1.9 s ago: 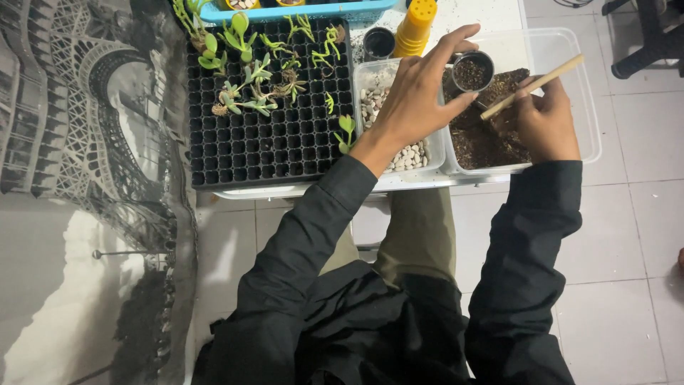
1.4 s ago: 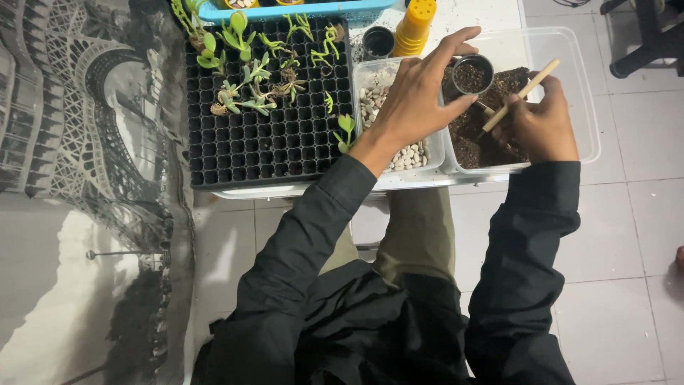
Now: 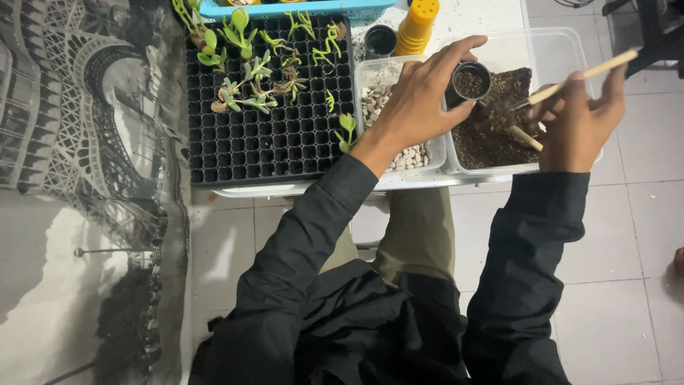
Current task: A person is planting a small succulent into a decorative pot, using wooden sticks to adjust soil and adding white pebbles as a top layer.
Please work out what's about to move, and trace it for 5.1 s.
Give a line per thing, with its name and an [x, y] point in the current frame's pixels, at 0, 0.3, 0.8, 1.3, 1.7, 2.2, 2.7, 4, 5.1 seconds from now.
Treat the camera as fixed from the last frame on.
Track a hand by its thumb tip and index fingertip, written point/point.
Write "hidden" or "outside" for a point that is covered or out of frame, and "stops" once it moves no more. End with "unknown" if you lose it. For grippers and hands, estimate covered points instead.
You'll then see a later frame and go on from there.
small black plastic pot with soil: [469, 82] [474, 91] [483, 105] [483, 104] [481, 103] [477, 89] [474, 87] [469, 77] [469, 74]
mini trowel with wooden handle and black blade: [556, 89] [576, 86] [581, 77] [591, 58] [588, 69] [600, 78] [585, 82] [593, 73] [595, 78]
left hand: [472, 104]/[481, 40] [476, 115]/[488, 50] [484, 132]/[495, 57] [483, 129]/[494, 58] [483, 130]/[492, 58] [475, 114]/[488, 42] [476, 111]/[482, 40] [478, 99]/[473, 33] [478, 95]/[475, 33]
right hand: [576, 78]/[627, 53] [603, 76]/[652, 61] [598, 68]/[665, 58] [572, 57]/[607, 26] [592, 63]/[636, 26] [636, 76]/[645, 67] [598, 72]/[616, 72] [632, 79]/[639, 71] [644, 85]/[644, 84]

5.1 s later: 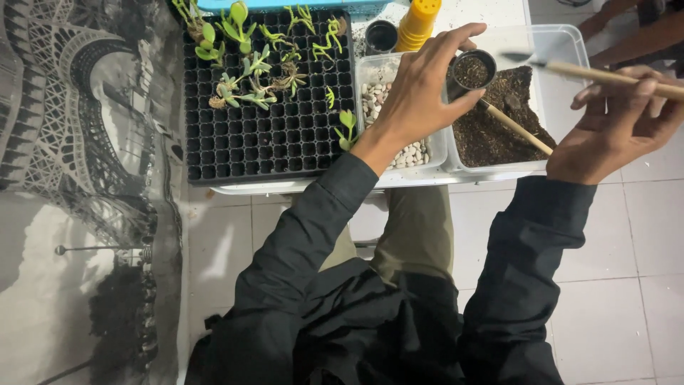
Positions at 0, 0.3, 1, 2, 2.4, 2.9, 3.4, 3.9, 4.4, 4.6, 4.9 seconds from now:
small black plastic pot with soil: [472, 71] [472, 69] [475, 83] [486, 99] [474, 83] [475, 73] [476, 75] [477, 82] [472, 91] [471, 92] [475, 81]
mini trowel with wooden handle and black blade: [598, 75] [597, 71] [595, 74] [588, 84] [607, 73] [596, 82] [550, 94] [555, 100] stops
left hand: [481, 92]/[480, 28] [482, 92]/[480, 28] [480, 108]/[492, 38] [487, 123]/[504, 52] [491, 110]/[484, 37] [493, 101]/[481, 34] [487, 98]/[485, 33] [486, 102]/[489, 40] [485, 118]/[489, 61] [490, 122]/[491, 65] [489, 112]/[489, 53]
right hand: [647, 83]/[647, 81] [642, 79]/[642, 78] [660, 84]/[650, 79] [643, 71]/[648, 71] [651, 79]/[651, 82] [658, 85]/[665, 71] [597, 84]/[601, 60] [599, 84]/[632, 37] [593, 84]/[638, 42] stops

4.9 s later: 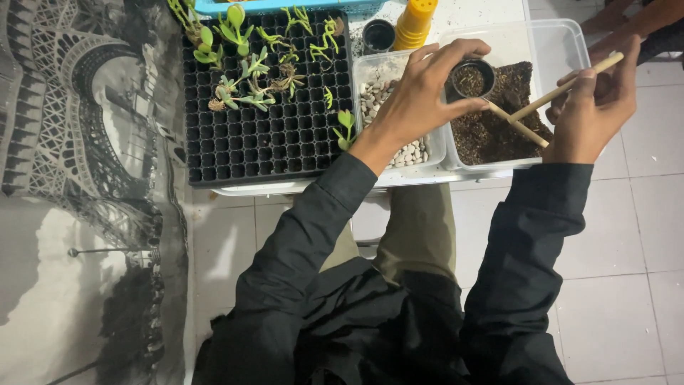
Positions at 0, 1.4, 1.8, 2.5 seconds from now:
small black plastic pot with soil: [471, 79] [477, 65] [474, 78] [471, 83]
mini trowel with wooden handle and black blade: [550, 96] [527, 104] [556, 101] [594, 92]
left hand: [487, 111]/[485, 51] [489, 97]/[482, 41] [487, 101]/[483, 39] [482, 112]/[483, 46]
right hand: [592, 79]/[638, 34] [569, 74]/[580, 46] [605, 65]/[605, 46] [670, 85]/[664, 61]

